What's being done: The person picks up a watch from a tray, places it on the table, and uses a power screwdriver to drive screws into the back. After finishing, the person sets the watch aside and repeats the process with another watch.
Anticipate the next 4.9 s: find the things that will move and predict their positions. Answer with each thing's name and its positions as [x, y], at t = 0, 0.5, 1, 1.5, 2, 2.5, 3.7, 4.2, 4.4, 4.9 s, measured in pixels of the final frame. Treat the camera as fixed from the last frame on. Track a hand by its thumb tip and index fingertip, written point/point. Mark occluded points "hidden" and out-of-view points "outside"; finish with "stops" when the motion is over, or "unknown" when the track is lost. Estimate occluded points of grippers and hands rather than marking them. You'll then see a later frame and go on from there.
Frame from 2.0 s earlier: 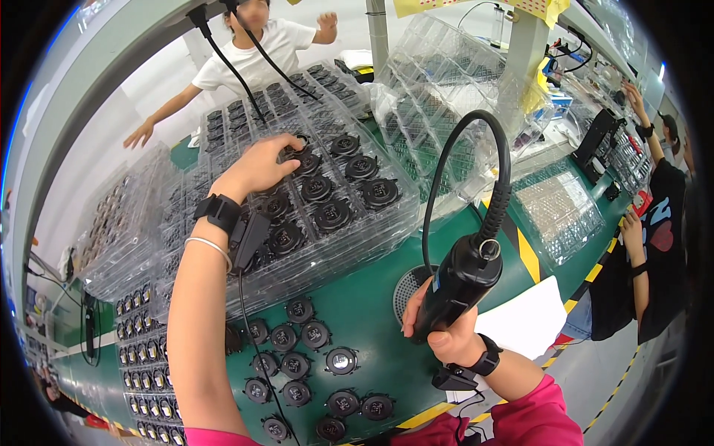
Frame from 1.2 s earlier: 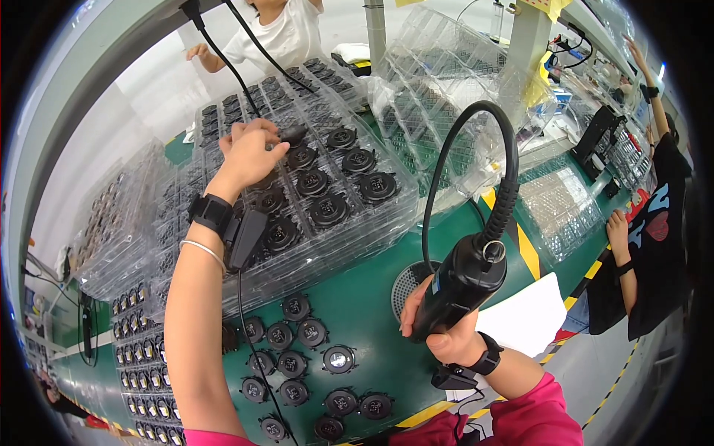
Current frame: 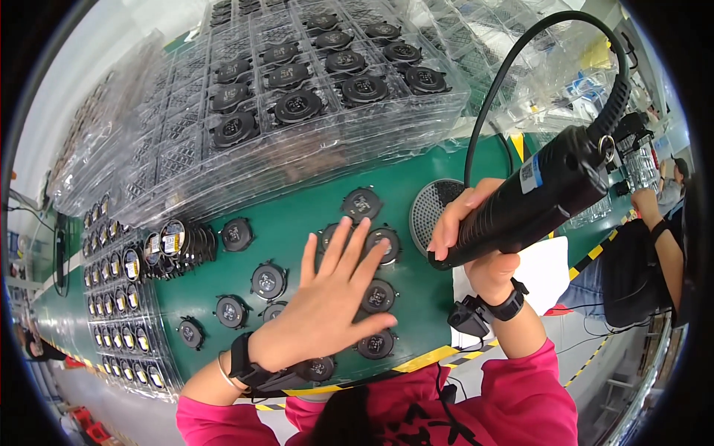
black power screwdriver: [527, 201] [529, 183] [566, 218] [522, 225] [513, 225] [534, 229] [549, 235] [536, 249] stops
round black watch case: [377, 295] [388, 294] [393, 298] [401, 294] [401, 294] [403, 293] [405, 288] stops
round black watch case: [332, 240] [348, 242] stops
round black watch case: [310, 285] [337, 278] [337, 278] hidden hidden hidden hidden hidden hidden hidden
left hand: [384, 319]/[378, 242] [388, 356]/[411, 316] [379, 329]/[402, 302] [385, 313]/[409, 294] [381, 314]/[409, 293] [378, 315]/[408, 293] [388, 314]/[409, 289] [391, 313]/[410, 289] unknown
right hand: [513, 271]/[462, 195] [539, 249]/[464, 186] [594, 295]/[538, 190] [580, 313]/[513, 188] [584, 303]/[508, 181] [606, 299]/[542, 179] [592, 314]/[547, 206] [575, 318]/[522, 225] stops

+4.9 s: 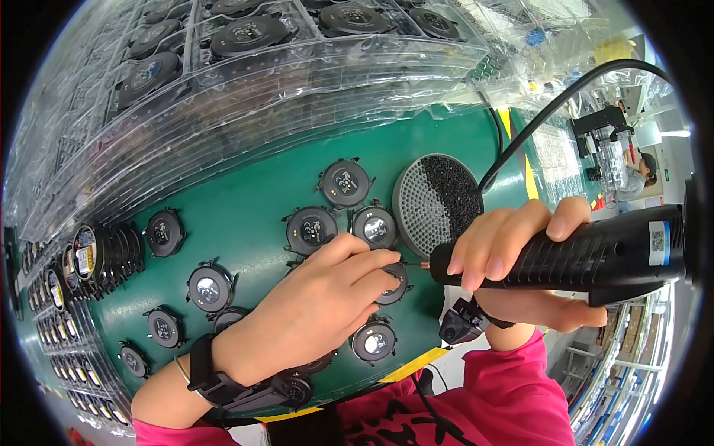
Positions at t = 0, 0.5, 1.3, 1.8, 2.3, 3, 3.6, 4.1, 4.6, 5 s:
black power screwdriver: [569, 256] [571, 276] [567, 280] [538, 282] [560, 253] [556, 232] [546, 230] [548, 270] [534, 275] [538, 291]
right hand: [606, 332]/[556, 220] [581, 369]/[537, 241] [562, 395]/[525, 242] [580, 375]/[536, 237] [615, 336]/[573, 217] [610, 321]/[568, 189] [620, 339]/[552, 177] [619, 344]/[589, 212] [593, 356]/[554, 227] [613, 351]/[563, 218]

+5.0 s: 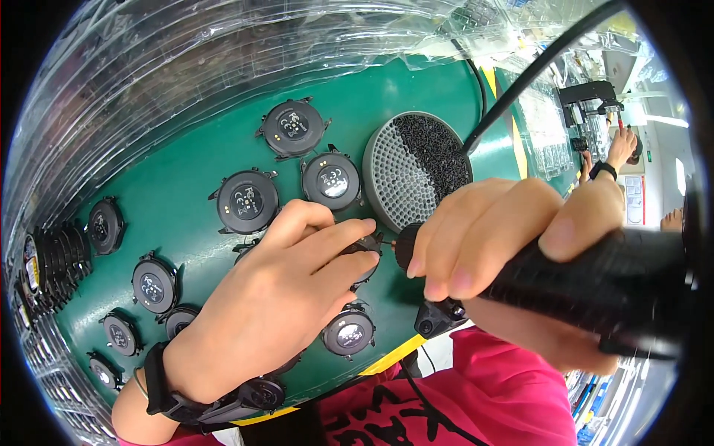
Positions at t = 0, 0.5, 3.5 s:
black power screwdriver: [558, 279] [569, 205] [489, 207]
left hand: [341, 304]/[374, 263] [328, 301]/[376, 253] [399, 265]/[385, 253]
right hand: [637, 352]/[596, 185] [634, 310]/[583, 143] [528, 162]/[510, 181]

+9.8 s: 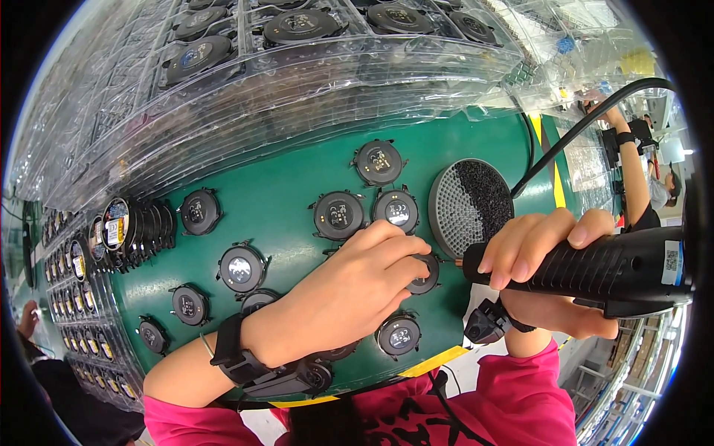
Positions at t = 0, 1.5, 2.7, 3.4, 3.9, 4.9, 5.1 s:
black power screwdriver: [582, 268] [603, 267] [593, 268] [597, 257] [597, 274] [594, 243] [595, 242]
right hand: [613, 355]/[580, 225] [601, 363]/[566, 232] [603, 358]/[571, 229] [619, 350]/[580, 227] [598, 367]/[573, 241] [619, 342]/[586, 203] [619, 340]/[589, 202]

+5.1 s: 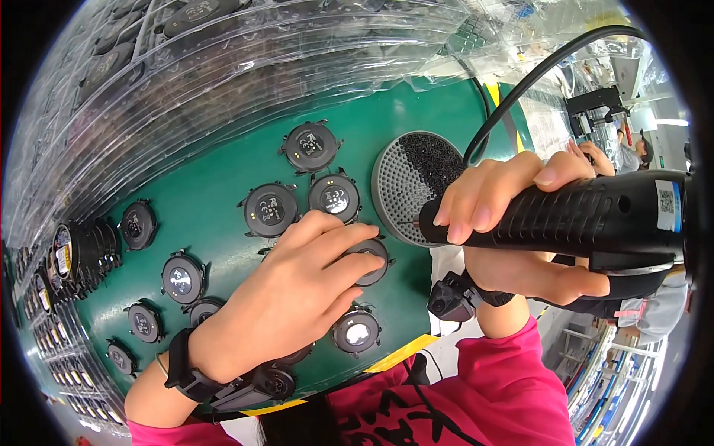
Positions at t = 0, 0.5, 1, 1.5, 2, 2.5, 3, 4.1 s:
black power screwdriver: [563, 217] [558, 233] [552, 254] [547, 268] [543, 257] [542, 256] [541, 251] [529, 280]
left hand: [347, 297]/[377, 264] [351, 297]/[377, 260] [353, 298]/[379, 261] [360, 298]/[368, 286] [361, 297]/[370, 289] [362, 297]/[370, 293] [354, 289]/[371, 256] [356, 289]/[374, 257]
right hand: [602, 328]/[551, 170] [604, 338]/[577, 190] [619, 360]/[559, 196] [623, 327]/[574, 214] [630, 311]/[584, 201] [629, 301]/[586, 190] [622, 345]/[561, 191] [568, 390]/[540, 237]

